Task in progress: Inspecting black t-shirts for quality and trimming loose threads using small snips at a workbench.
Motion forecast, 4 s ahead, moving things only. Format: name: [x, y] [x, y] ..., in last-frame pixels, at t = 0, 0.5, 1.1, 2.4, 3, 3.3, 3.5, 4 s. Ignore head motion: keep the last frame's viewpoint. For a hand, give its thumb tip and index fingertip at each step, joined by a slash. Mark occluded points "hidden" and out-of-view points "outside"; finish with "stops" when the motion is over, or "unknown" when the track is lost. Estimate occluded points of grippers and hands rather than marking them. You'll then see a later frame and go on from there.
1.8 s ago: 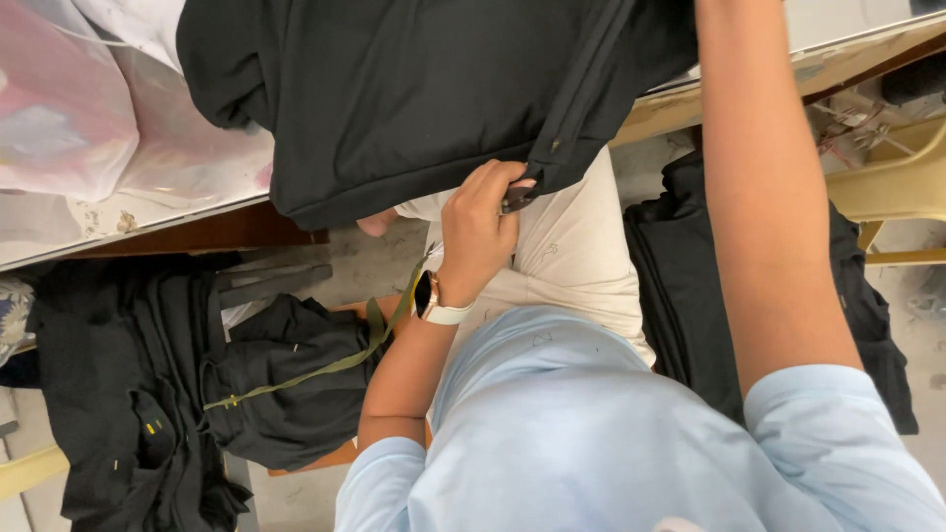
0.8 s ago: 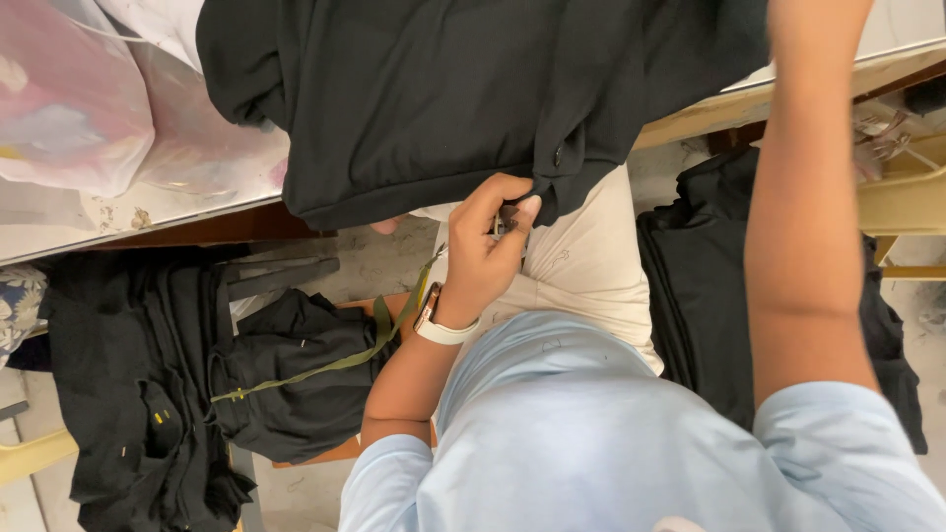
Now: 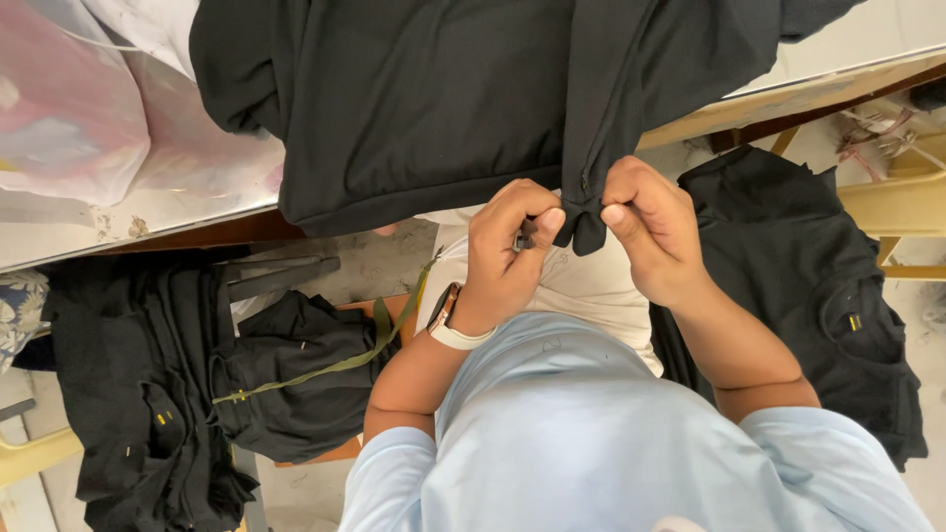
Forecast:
black t-shirt: [466, 100] [469, 98] [471, 96] [473, 74] stops
black thread snips: [525, 236] [525, 240] [538, 249] [537, 231] [166, 123] [184, 119] [189, 141] [183, 140]
left hand: [556, 202]/[564, 225] [555, 208]/[561, 240] [573, 216]/[566, 249] [547, 245]/[546, 229] [187, 121]/[158, 108] [198, 117]/[172, 103] [180, 132]/[148, 113] [278, 204]/[283, 201]
right hand: [610, 197]/[604, 222] [627, 192]/[617, 226] [603, 196]/[611, 232] [689, 511]/outside [843, 515]/[665, 493] outside outside outside

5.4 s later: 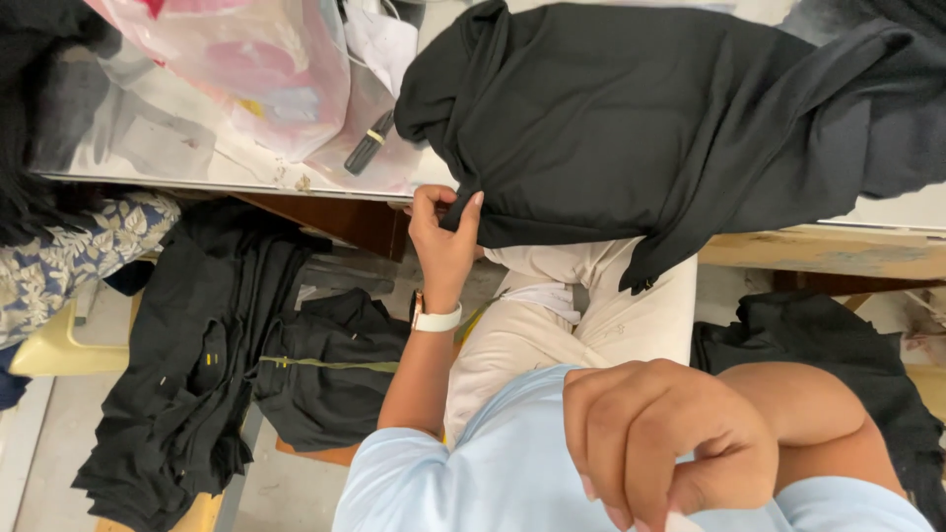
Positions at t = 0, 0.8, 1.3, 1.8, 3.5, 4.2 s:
black t-shirt: [636, 126] [608, 131] [607, 128] [642, 121] [648, 160] [628, 170]
left hand: [476, 197]/[456, 204] [480, 194]/[485, 200] [499, 177]/[503, 195] [525, 211]/[507, 180] outside outside/[446, 16]
right hand: [662, 500]/[656, 527] [498, 195]/[512, 165] [532, 179]/[553, 164] [557, 246]/[550, 203] outside [887, 34]/[895, 27]

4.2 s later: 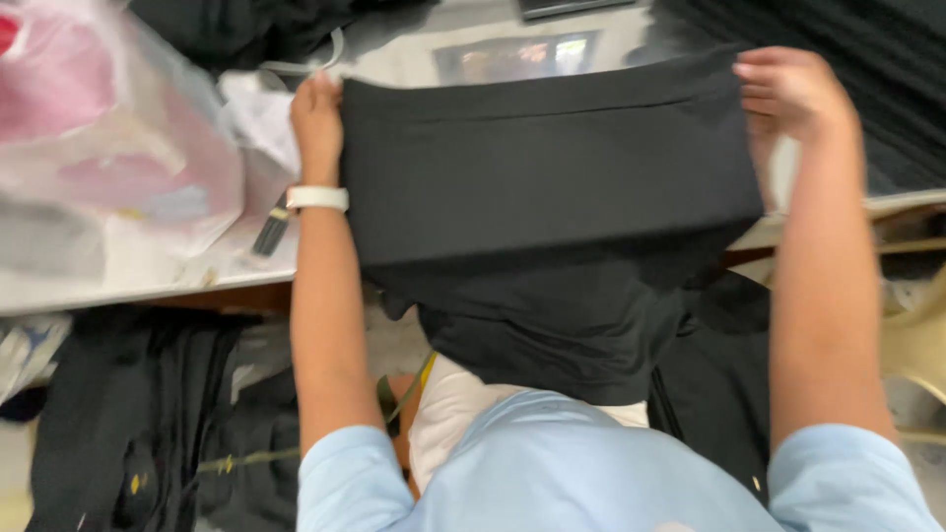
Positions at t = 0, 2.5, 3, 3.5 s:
black t-shirt: [547, 214] hidden hidden [528, 231]

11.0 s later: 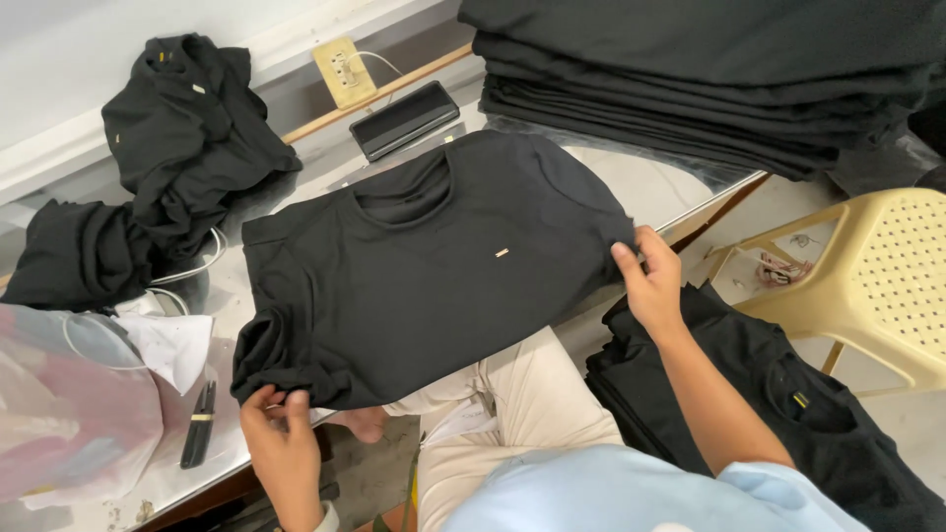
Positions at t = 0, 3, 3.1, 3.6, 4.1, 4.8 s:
black t-shirt: [436, 273] outside stops
left hand: [292, 387]/[274, 390] [476, 76]/[480, 42] [473, 207]/[482, 184] outside outside outside
right hand: [618, 245]/[627, 260] outside [813, 261]/[819, 272] [485, 438]/[484, 436] [460, 420]/[450, 415] [460, 415]/[456, 410]

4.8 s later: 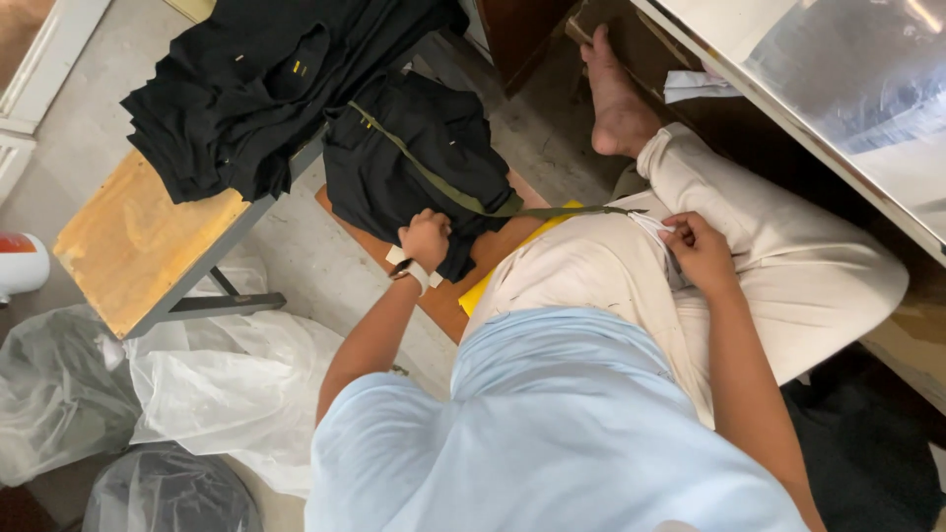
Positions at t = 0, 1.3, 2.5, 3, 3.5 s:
black t-shirt: [414, 170] [765, 395] outside outside outside
left hand: [448, 227]/[444, 225] [792, 391]/[835, 375] unknown
right hand: [666, 230]/[668, 223] [754, 377]/[785, 335] outside unknown

